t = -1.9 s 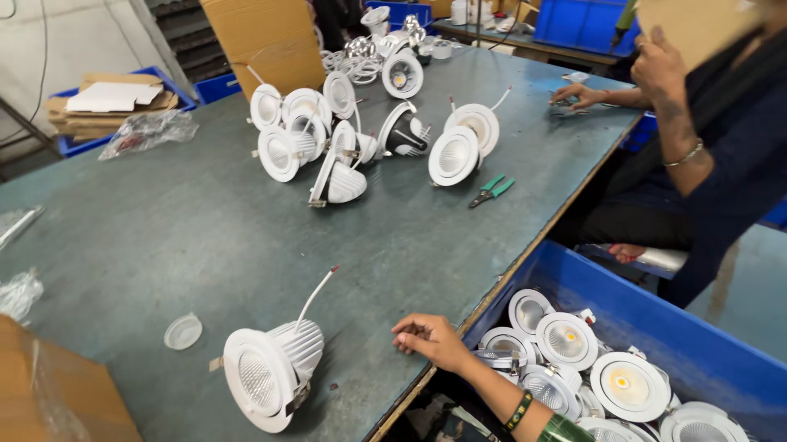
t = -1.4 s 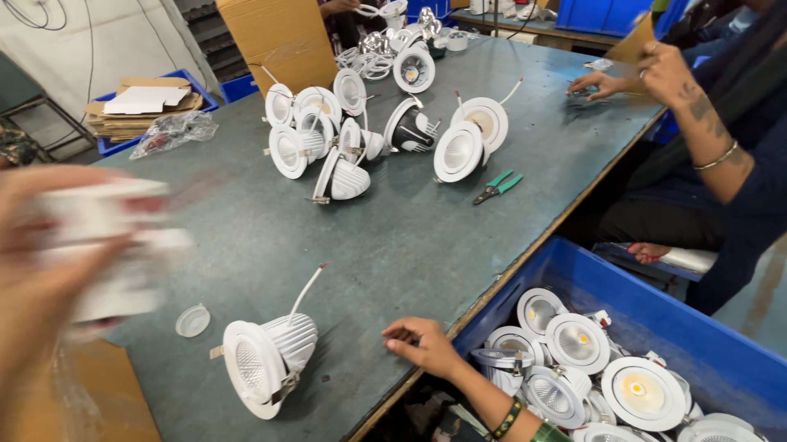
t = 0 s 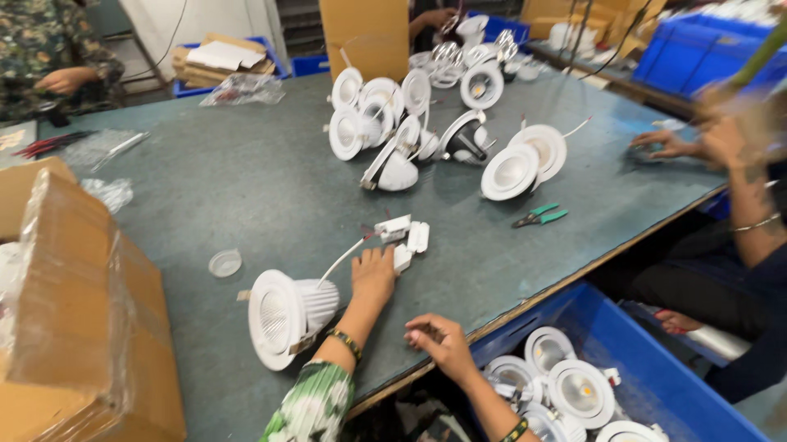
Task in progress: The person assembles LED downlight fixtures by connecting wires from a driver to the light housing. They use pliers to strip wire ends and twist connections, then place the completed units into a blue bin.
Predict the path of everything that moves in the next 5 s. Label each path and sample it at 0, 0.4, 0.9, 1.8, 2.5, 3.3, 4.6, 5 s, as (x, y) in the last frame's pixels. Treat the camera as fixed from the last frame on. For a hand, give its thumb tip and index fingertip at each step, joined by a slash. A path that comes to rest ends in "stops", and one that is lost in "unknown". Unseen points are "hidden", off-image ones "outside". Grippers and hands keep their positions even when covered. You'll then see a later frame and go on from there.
white LED driver with red and black wires: (401, 258) (403, 291) (406, 324) (439, 302) (431, 288) (425, 284) (433, 289) (425, 290)
left hand: (402, 275)/(393, 242) (380, 289)/(409, 289) (394, 327)/(409, 321) (370, 261)/(365, 255) (391, 299)/(387, 295) (392, 300)/(389, 291) (388, 291)/(384, 290) (384, 290)/(382, 287)
right hand: (413, 336)/(408, 330) (418, 333)/(412, 324) (418, 336)/(411, 316) (425, 315)/(439, 292) (409, 302)/(425, 280) (402, 297)/(424, 265) (414, 296)/(432, 286) (425, 298)/(424, 286)

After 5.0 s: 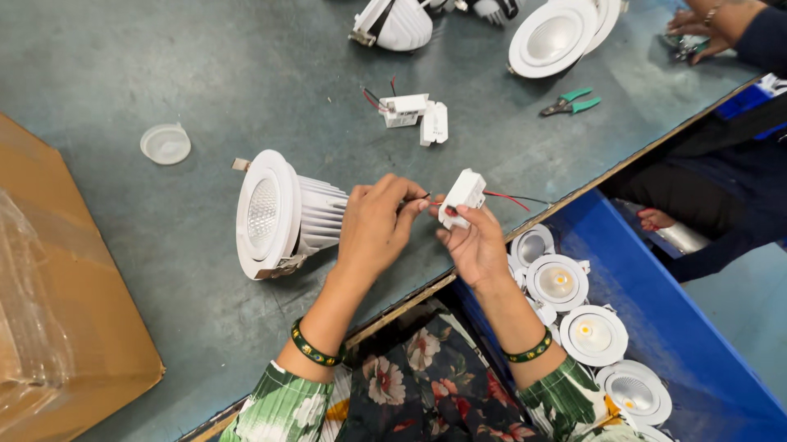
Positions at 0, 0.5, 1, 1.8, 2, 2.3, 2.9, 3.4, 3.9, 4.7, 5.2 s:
white LED driver with red and black wires: (462, 199) (480, 206) (487, 225) (497, 211) (498, 204) (502, 202) (495, 204) (502, 199) (461, 191) (452, 194) (456, 199)
left hand: (425, 201)/(420, 196) (423, 205)/(417, 198) (424, 219)/(424, 213) (429, 216)/(429, 211) (431, 211)/(430, 205) (432, 209)/(429, 204) (429, 206)/(428, 200) (422, 205)/(419, 199) (428, 211)/(430, 201) (420, 206)/(420, 202) (425, 214)/(426, 208)
right hand: (461, 208)/(456, 191) (440, 217)/(459, 205) (438, 222)/(482, 209) (454, 207)/(458, 205) (453, 203)/(456, 203) (459, 203)/(460, 205) (449, 200)/(456, 206) (475, 202)/(479, 201) (460, 213)/(455, 183) (441, 217)/(450, 189) (444, 222)/(454, 193)

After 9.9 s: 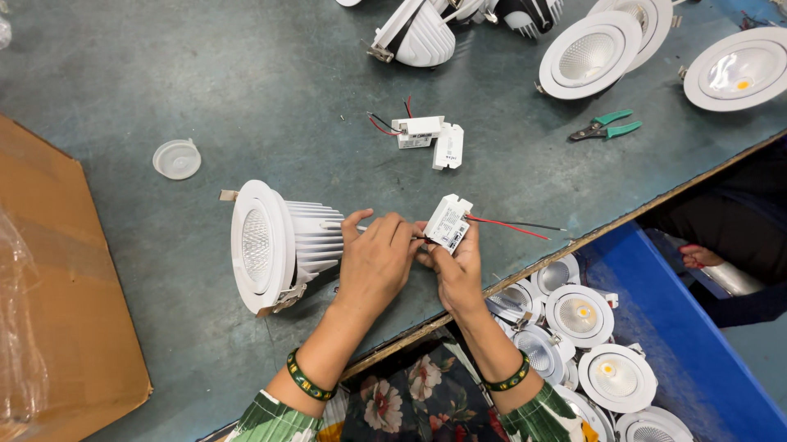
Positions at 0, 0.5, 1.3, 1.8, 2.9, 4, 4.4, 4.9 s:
white LED driver with red and black wires: (448, 223) (446, 221) (447, 233) (448, 247) (447, 268) (437, 256) (445, 265) (448, 264)
left hand: (418, 241)/(415, 235) (418, 240)/(417, 235) (436, 251)/(433, 242) (428, 272)/(432, 258) (403, 308)/(415, 287) (416, 294)/(408, 274) (421, 298)/(412, 289) (425, 311)/(416, 301)
right hand: (433, 243)/(450, 212) (434, 244)/(448, 209) (443, 249)/(436, 233) (443, 265)/(438, 244) (433, 296)/(441, 259) (434, 282)/(431, 238) (460, 290)/(438, 249) (441, 296)/(438, 254)

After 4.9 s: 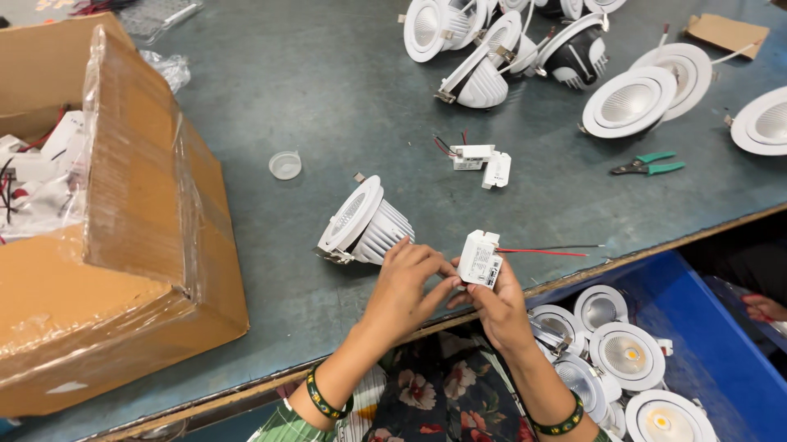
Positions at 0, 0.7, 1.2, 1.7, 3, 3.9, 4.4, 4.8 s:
white LED downlight: (365, 225) (365, 225) (363, 226) (369, 256) (418, 275) (497, 372) (475, 360) (481, 350)
white LED driver with red and black wires: (480, 258) (464, 258) (460, 257) (491, 269) (482, 303) (576, 365) hidden hidden
left hand: (454, 282)/(448, 275) (446, 283)/(441, 271) (366, 247)/(352, 215) (386, 305)/(394, 275) (422, 301)/(434, 275) (478, 351)/(469, 319) (467, 361)/(459, 332) (472, 366)/(468, 335)
right hand: (471, 284)/(472, 249) (470, 280)/(461, 250) (448, 258)/(453, 244) (468, 273)/(472, 241) (461, 302)/(464, 296) (549, 367)/(555, 349) unknown

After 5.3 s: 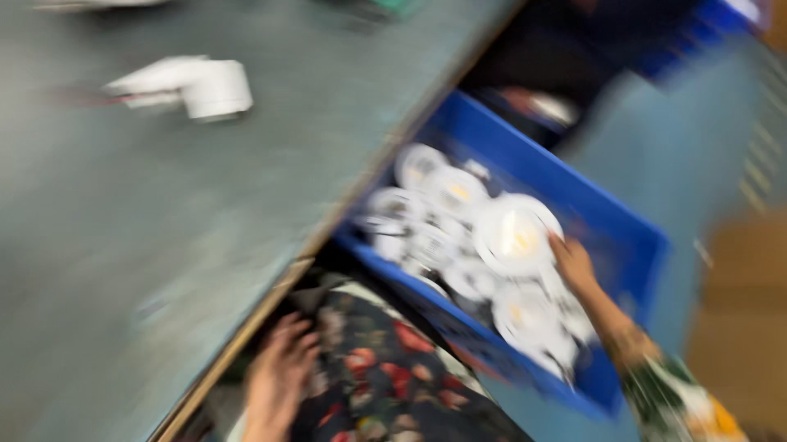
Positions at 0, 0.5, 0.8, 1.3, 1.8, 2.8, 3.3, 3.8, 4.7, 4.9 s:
white LED downlight: (516, 235) (640, 261) (643, 264) hidden hidden hidden hidden hidden hidden hidden
white LED driver with red and black wires: hidden (661, 304) (645, 310) hidden hidden hidden hidden hidden hidden hidden
white LED downlight: outside outside outside outside outside outside outside (320, 42) (5, 335) outside
left hand: (277, 337)/(290, 320) (288, 299)/(303, 289) (297, 305)/(308, 297) (263, 322)/(277, 318) (279, 329)/(283, 318) (235, 319)/(221, 313) (238, 326)/(226, 320) (213, 325)/(199, 317) (6, 374)/outside (60, 297)/outside
right hand: (545, 232)/(550, 255) (659, 252)/(663, 275) (647, 238)/(643, 260) unknown

